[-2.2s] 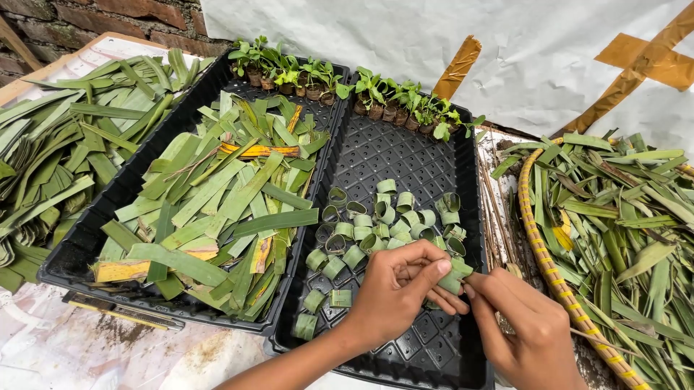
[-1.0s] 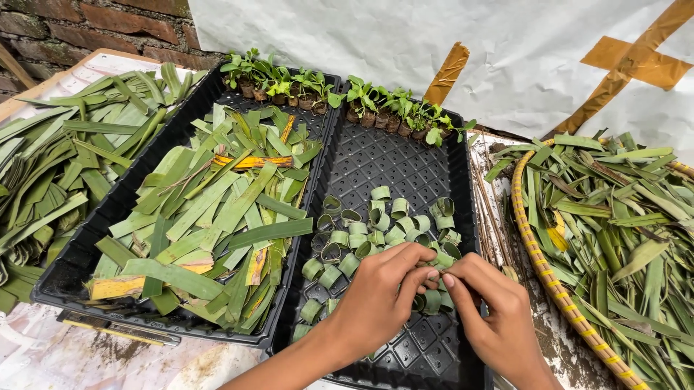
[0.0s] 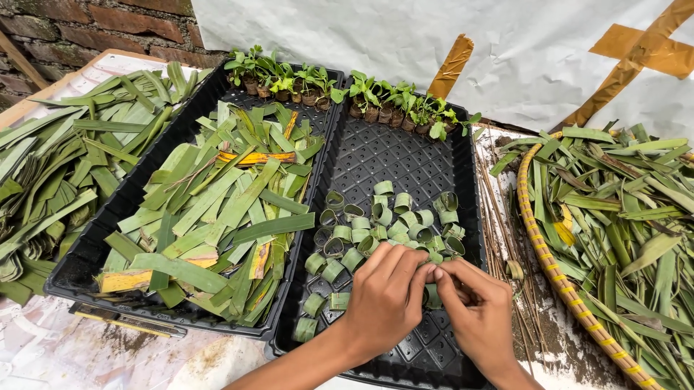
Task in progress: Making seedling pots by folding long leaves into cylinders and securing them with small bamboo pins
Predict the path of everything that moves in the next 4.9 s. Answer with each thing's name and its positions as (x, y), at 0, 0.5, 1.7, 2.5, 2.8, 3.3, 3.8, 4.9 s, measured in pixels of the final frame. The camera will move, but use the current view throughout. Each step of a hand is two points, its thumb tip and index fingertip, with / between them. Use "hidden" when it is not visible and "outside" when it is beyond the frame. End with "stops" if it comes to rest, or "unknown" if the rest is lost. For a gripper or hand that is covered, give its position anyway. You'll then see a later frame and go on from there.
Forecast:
dark green leaf strip: (273, 225) (273, 225) (285, 219) (301, 223) (332, 217) (366, 223) (386, 228) (397, 231)
pale blue-green leaf strip: (284, 202) (284, 202) (284, 202) (284, 202) (284, 202) (309, 221) (251, 218) (251, 218)
left hand: (429, 264)/(428, 265) (424, 248)/(429, 256) (288, 239)/(299, 229) (302, 234)/(305, 231) (329, 239)/(334, 226) (293, 225)/(297, 224) (375, 259)/(383, 250) (397, 241)/(403, 248)
right hand: (438, 274)/(425, 278) (452, 270)/(436, 287) (385, 258)/(396, 268) (339, 251)/(343, 234) (359, 209)/(362, 202) (399, 205)/(400, 200) (413, 216)/(414, 209) (408, 239)/(407, 209)

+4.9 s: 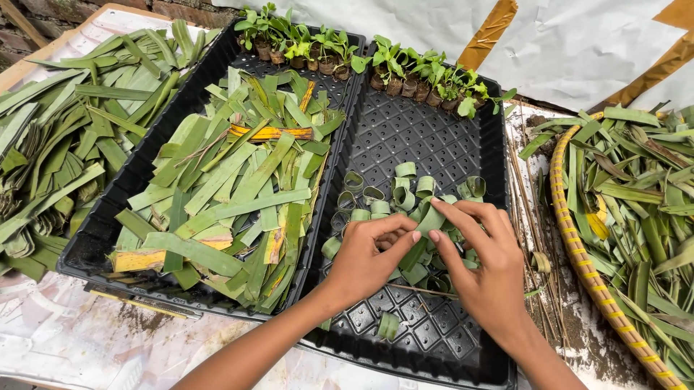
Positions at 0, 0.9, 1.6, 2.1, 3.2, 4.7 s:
dark green leaf strip: (426, 229) (433, 238) (433, 245) (442, 237) (440, 235) (435, 194)
thin bamboo stick: (428, 290) (428, 290) (428, 290) (428, 290) (428, 290) (448, 209)
left hand: (421, 234)/(426, 242) (418, 235)/(429, 239) (418, 244)/(431, 238) (427, 252)/(435, 241) (431, 246)/(437, 240) (429, 197)/(433, 193)
right hand: (434, 234)/(435, 202) (439, 257)/(436, 240) (438, 256)/(443, 257) (443, 247)/(446, 253) (442, 248)/(443, 247) (462, 228)/(439, 217)

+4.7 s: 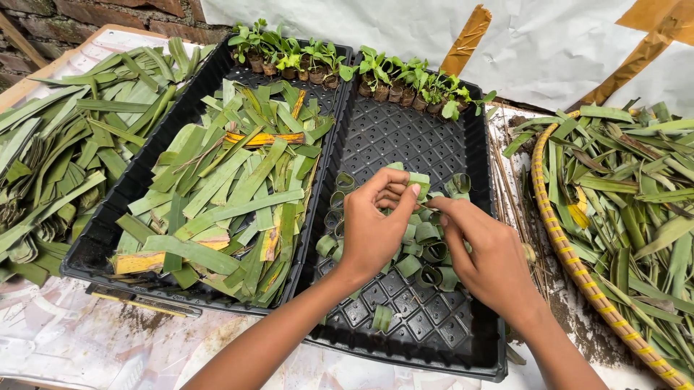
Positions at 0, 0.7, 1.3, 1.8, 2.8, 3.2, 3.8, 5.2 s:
dark green leaf strip: (419, 184) (421, 164) (428, 168) (427, 170) (427, 181) (423, 184) (434, 183) (437, 185)
thin bamboo stick: (432, 199) (536, 212) (535, 224) (537, 236) (536, 231) (536, 233) hidden hidden
left hand: (413, 187)/(416, 184) (417, 171)/(421, 170) (420, 176)/(425, 173) (423, 180)/(424, 178) (415, 172)/(428, 175) (413, 173)/(425, 178) (419, 185)/(433, 173) (437, 197)/(435, 197)
right hand: (445, 216)/(423, 206) (447, 176)/(432, 177) (444, 185)/(429, 189) (442, 186)/(429, 189) (447, 186)/(436, 191) (444, 189)/(433, 193) (448, 186)/(439, 205) (448, 197)/(442, 200)

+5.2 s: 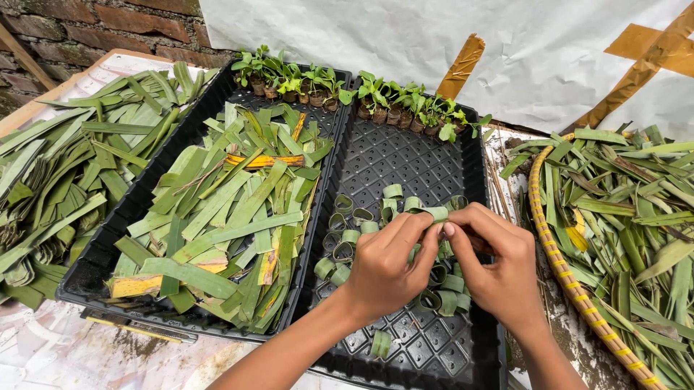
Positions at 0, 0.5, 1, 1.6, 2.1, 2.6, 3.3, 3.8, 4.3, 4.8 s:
dark green leaf strip: (435, 214) (430, 201) (447, 212) (390, 194) hidden hidden hidden hidden hidden hidden
left hand: (435, 226)/(433, 226) (418, 209)/(433, 211) (426, 217)/(437, 207) (388, 222)/(388, 213) (392, 226)/(394, 223) (408, 249)/(409, 245) (255, 225)/(255, 220) (237, 225)/(227, 214) (225, 240)/(222, 220) (237, 240)/(235, 225)
right hand: (446, 225)/(440, 228) (451, 215)/(442, 216) (458, 219)/(460, 217) (434, 256)/(433, 263) (435, 275)/(439, 267) (423, 252)/(426, 250) (275, 217)/(260, 210) (277, 215)/(275, 212) (262, 225)/(252, 206) (267, 222)/(259, 210)

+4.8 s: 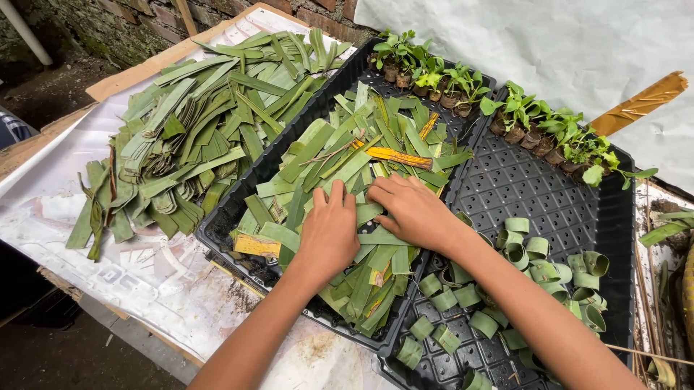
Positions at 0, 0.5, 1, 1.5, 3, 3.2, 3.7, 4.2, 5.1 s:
long green leaf strip: hidden (368, 215) (376, 191) hidden (410, 183) (458, 174) (589, 293) (645, 319) (582, 312)
left hand: (345, 228)/(347, 213) (351, 229)/(345, 219) (356, 192)/(352, 202) (316, 199)/(305, 158) (360, 191)/(369, 185) (382, 215)/(387, 197) (525, 269)/(522, 277) (573, 294)/(571, 299) (559, 323)/(569, 325)
right hand: (379, 219)/(375, 205) (383, 218)/(380, 211) (405, 180)/(404, 181) (367, 227)/(355, 206) (402, 178)/(383, 180) (433, 192)/(422, 178) (565, 289)/(553, 274) (659, 311)/(621, 283) (606, 301)/(611, 284)

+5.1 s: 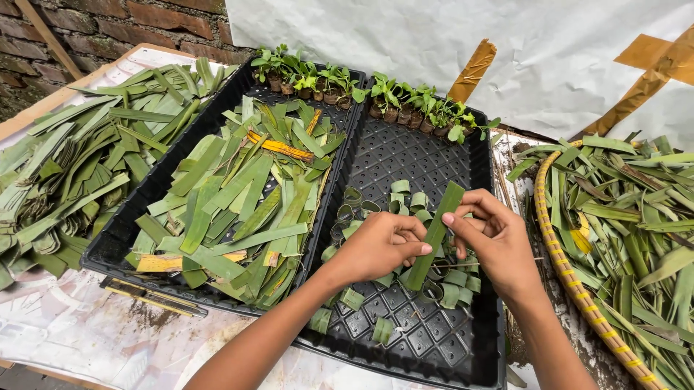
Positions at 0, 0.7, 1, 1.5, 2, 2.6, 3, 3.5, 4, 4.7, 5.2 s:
long green leaf strip: (435, 235) (432, 250) (424, 243) (416, 238) (412, 223) (423, 221) (440, 213) (420, 214) (415, 203) (418, 206) (418, 216)
thin bamboo stick: (533, 263) (533, 263) (533, 263) (533, 263) (533, 263) (533, 263) (533, 263) (486, 243) (439, 223) (432, 227) hidden
left hand: (422, 250)/(429, 249) (438, 239)/(441, 236) (424, 231)/(426, 235) (404, 225)/(420, 219) (412, 223)/(413, 206) (411, 222)/(428, 202) (424, 228)/(435, 211) (418, 224)/(416, 220) (414, 213)/(411, 207) (415, 218)/(414, 215) (411, 228)/(415, 224)
right hand: (449, 220)/(449, 207) (453, 211)/(447, 223) (453, 218)/(436, 216) (420, 227)/(419, 227) (411, 255)/(408, 229) (421, 228)/(428, 233) (437, 221)/(442, 226) (442, 246)/(456, 240) (456, 229)/(438, 229) (438, 227)/(422, 223) (436, 234)/(426, 230)

